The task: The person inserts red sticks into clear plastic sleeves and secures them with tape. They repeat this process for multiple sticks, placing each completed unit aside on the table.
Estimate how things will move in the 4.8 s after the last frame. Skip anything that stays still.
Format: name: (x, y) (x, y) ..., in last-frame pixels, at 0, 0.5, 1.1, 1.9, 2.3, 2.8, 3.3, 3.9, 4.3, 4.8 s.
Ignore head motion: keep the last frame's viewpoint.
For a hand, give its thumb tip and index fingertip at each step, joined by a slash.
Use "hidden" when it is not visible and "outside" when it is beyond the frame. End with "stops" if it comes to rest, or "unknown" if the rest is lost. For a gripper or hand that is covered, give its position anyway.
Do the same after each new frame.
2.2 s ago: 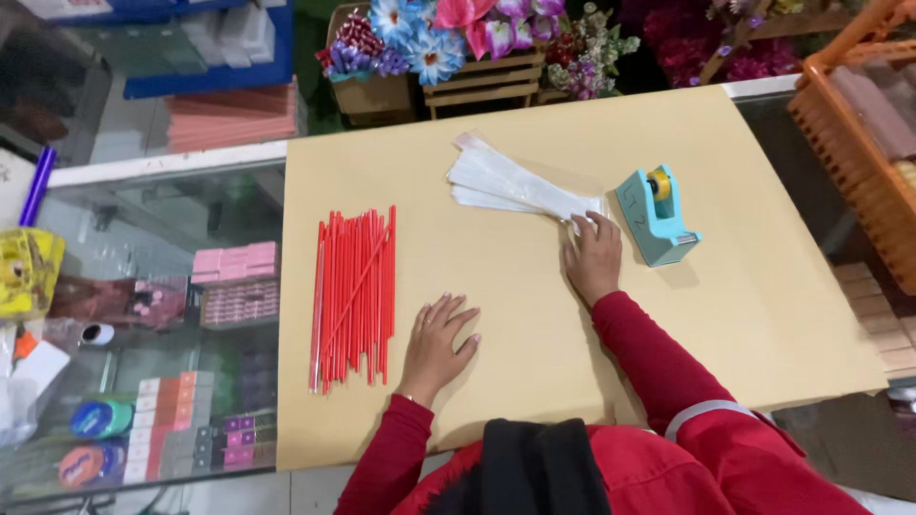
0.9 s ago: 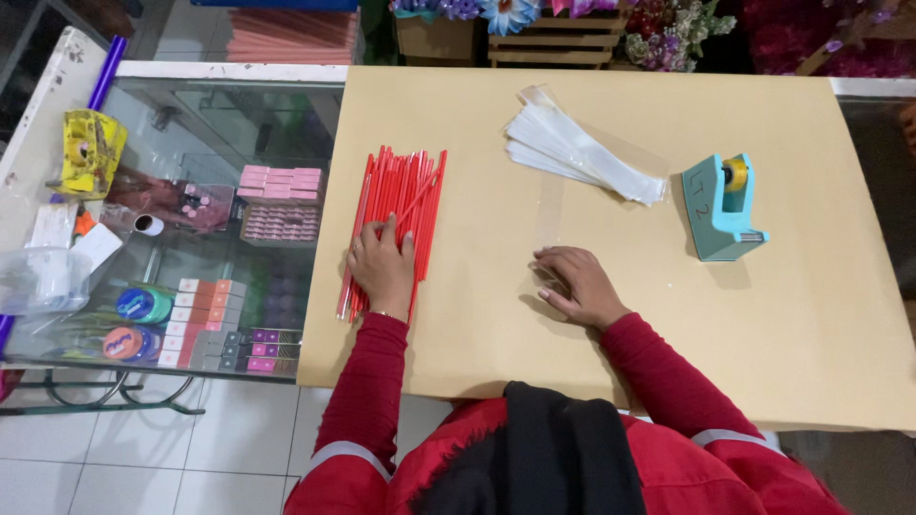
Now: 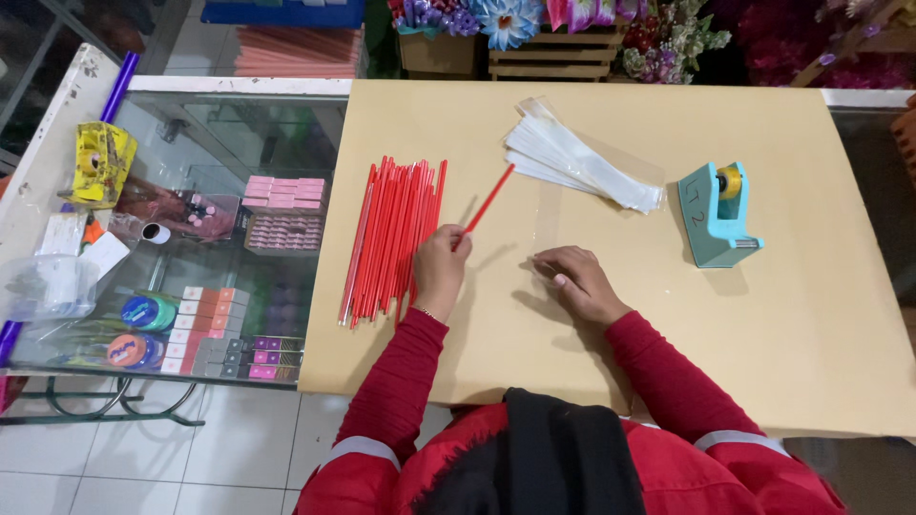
clear plastic sleeve: (547, 233) (547, 233) (547, 233) (553, 235) (538, 243) (537, 255) (537, 252) (529, 264) (535, 273) (528, 279)
red stick: (471, 226) (587, 216) (585, 231) (629, 236) (618, 237) (659, 195) (657, 188) (639, 188) (576, 228) (559, 242)
red stick: (474, 227) (587, 220) (585, 234) (626, 240) (616, 240) (657, 199) (654, 192) (637, 192) (574, 232) (557, 244)
left hand: (469, 240)/(464, 236) (534, 263)/(538, 254) (526, 285)/(530, 264) (523, 269)/(532, 245) (524, 233)/(526, 232) (530, 251)/(525, 246) (538, 254)/(529, 243) (540, 258)/(534, 245) (547, 250)/(545, 245) (543, 249)/(543, 243)
right hand: (556, 273)/(536, 263) (579, 221)/(574, 216) (572, 240)/(572, 231) (623, 235)/(625, 230) (611, 237)/(612, 231) (658, 193)/(656, 189) (650, 187)/(648, 181) (625, 193)/(625, 185) (557, 239)/(555, 228) (604, 194)/(615, 168)

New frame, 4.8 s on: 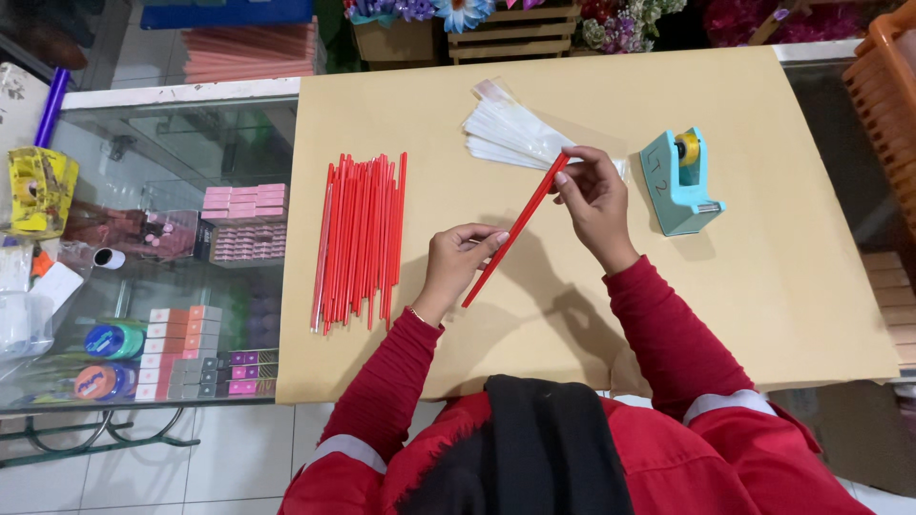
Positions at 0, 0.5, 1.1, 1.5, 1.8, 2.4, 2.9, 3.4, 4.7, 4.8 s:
clear plastic sleeve: (481, 272) (483, 258) (485, 259) (501, 237) (504, 226) (520, 212) (529, 216) (531, 203) stops
red stick: (514, 229) (486, 255) (487, 259) (503, 237) (504, 229) (531, 213) (542, 207) stops
red stick: (517, 230) (489, 256) (489, 261) (505, 240) (507, 232) (534, 214) (545, 209) stops
left hand: (504, 237)/(503, 230) (511, 218)/(509, 212) (518, 217)/(515, 210) (490, 244)/(491, 238) (488, 234)/(491, 229) (504, 233)/(506, 223) (508, 232)/(510, 228) (512, 229)/(514, 227) (501, 247)/(504, 243) (501, 249)/(504, 244)
right hand: (558, 175)/(566, 148) (530, 208)/(534, 199) (536, 201)/(539, 194) (569, 175)/(576, 161) (573, 169)/(581, 160) (567, 177)/(569, 161) (594, 165)/(630, 136) (609, 149)/(628, 133) (564, 179)/(571, 168) (565, 179)/(570, 168)

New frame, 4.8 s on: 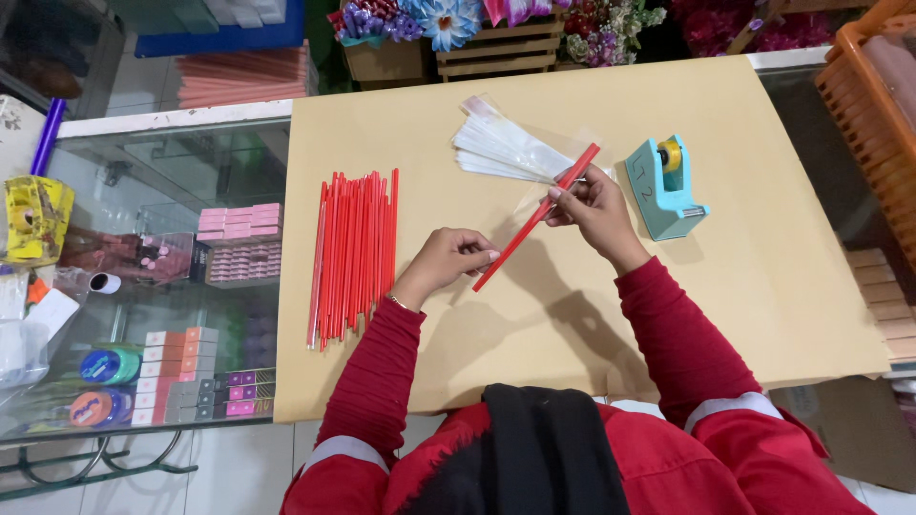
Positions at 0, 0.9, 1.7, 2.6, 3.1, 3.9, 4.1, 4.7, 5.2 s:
clear plastic sleeve: (518, 219) (505, 238) (500, 246) (494, 254) (493, 251) (474, 253) (465, 251) stops
red stick: (535, 216) (528, 225) (505, 247) (497, 258) (493, 256) (470, 260) (462, 256) stops
red stick: (538, 217) (531, 227) (508, 249) (497, 255) (550, 208) (641, 167) (611, 177) (602, 201) (605, 191)
left hand: (493, 260)/(495, 255) (500, 257)/(500, 249) (500, 259)/(501, 249) (482, 269)/(485, 261) (480, 273)/(482, 262) (457, 272)/(460, 261) (450, 271)/(452, 259) stops
right hand: (551, 190)/(556, 179) (542, 199)/(547, 187) (544, 203)/(555, 170) (565, 227)/(559, 219) (616, 153)/(608, 156) (669, 139)/(668, 114) (621, 152)/(621, 127) (561, 203)/(561, 195) (558, 206)/(558, 202)

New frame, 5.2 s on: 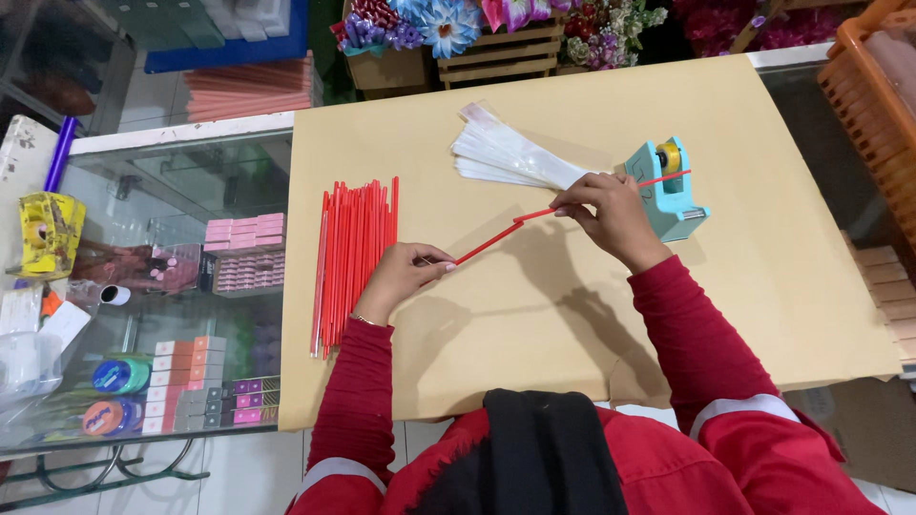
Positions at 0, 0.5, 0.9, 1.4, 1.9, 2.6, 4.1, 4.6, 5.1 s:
clear plastic sleeve: (462, 256) (479, 259) (479, 271) (480, 268) (478, 266) (479, 265) (491, 256) stops
red stick: (461, 260) (477, 264) (475, 278) (476, 275) (478, 268) (477, 268) (491, 266) (498, 255) (501, 249)
red stick: (603, 195) (573, 209) (562, 225) (564, 205) (476, 265) (476, 265) (489, 263) (495, 254) (498, 246)
left hand: (450, 274)/(453, 262) (467, 273)/(469, 263) (484, 272)/(484, 263) (484, 265)/(484, 257) (491, 250)/(491, 243) (492, 248)/(492, 241) (486, 260)/(487, 253) stops
right hand: (556, 210)/(556, 205) (538, 229)/(529, 196) (531, 238)/(518, 211) (607, 164)/(630, 146) (538, 205)/(531, 204) (531, 216)/(533, 210) (548, 200)/(547, 178) (522, 218)/(521, 212) (526, 213)/(525, 204)

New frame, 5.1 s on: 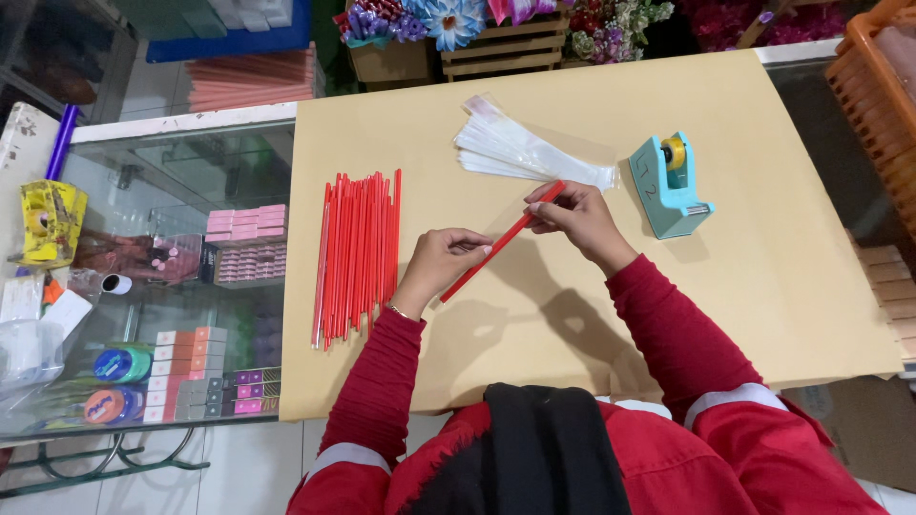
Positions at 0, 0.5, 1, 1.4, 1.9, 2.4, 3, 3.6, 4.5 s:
clear plastic sleeve: (497, 245) (501, 239) (513, 226) (519, 223) (528, 235) (537, 225) (545, 220) (547, 217) (534, 228)
red stick: (502, 243) (507, 238) (516, 226) (520, 223) (531, 237) (541, 224) (549, 219) (551, 215) (537, 228)
red stick: (499, 240) (504, 235) (513, 223) (517, 222) (528, 235) (538, 222) (546, 216) (549, 212) (534, 225)
left hand: (487, 255)/(488, 243) (481, 253)/(484, 245) (493, 257)/(492, 236) (496, 254)/(498, 244) (493, 290)/(499, 287) (478, 284)/(484, 284) (487, 272)/(492, 269) (490, 275)/(488, 260) (502, 263)/(500, 252)
right hand: (528, 207)/(527, 198) (533, 210)/(527, 202) (537, 198)/(536, 193) (531, 208)/(529, 192) (546, 196)/(544, 190) (569, 181)/(564, 179) (568, 181)/(570, 178) (568, 178)/(572, 174) (570, 179)/(563, 171)

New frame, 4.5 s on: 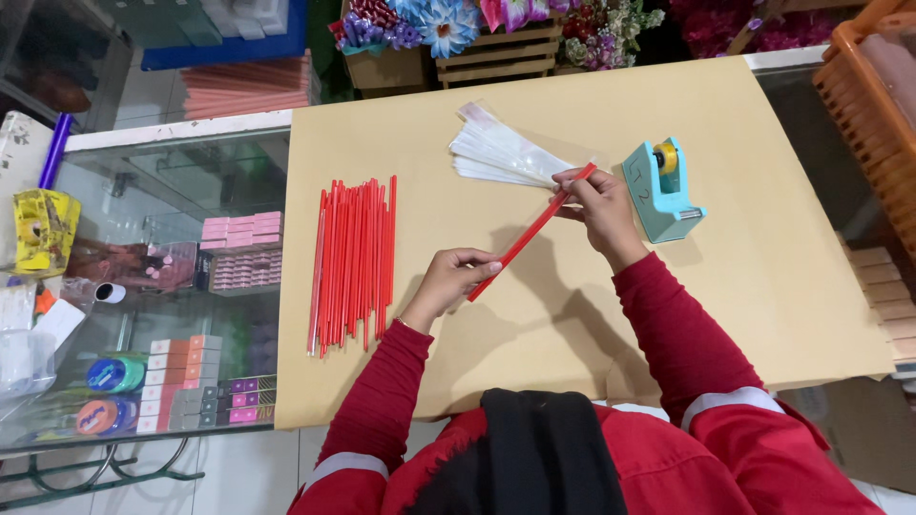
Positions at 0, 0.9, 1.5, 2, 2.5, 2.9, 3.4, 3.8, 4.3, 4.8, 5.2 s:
clear plastic sleeve: (530, 233) (532, 226) (530, 243) (530, 252) (527, 248) (521, 252) (523, 251) (528, 249) (531, 249) (527, 244) (524, 241)
red stick: (532, 233) (534, 226) (531, 244) (532, 254) (528, 248) (523, 253) (524, 251) (530, 249) (533, 249) (529, 244) (525, 241)
red stick: (530, 230) (531, 224) (528, 243) (529, 252) (525, 247) (520, 252) (522, 249) (527, 247) (530, 248) (526, 243) (523, 239)
left hand: (498, 268)/(496, 257) (499, 258)/(499, 246) (501, 242)/(518, 258) (522, 266)/(528, 270) (519, 272)/(519, 264) (514, 270)/(519, 265) (516, 268)/(520, 264) (524, 268)/(527, 262) (528, 268)/(531, 262) (524, 264)/(526, 258) (520, 262)/(522, 256)
right hand: (564, 184)/(558, 176) (573, 172)/(570, 173) (566, 177)/(563, 179) (557, 181)/(555, 185) (542, 188)/(543, 188) (539, 192)/(535, 188) (564, 165)/(562, 152) (564, 167)/(567, 156) (564, 164)/(566, 158) (543, 183)/(546, 171) (526, 189)/(540, 169)

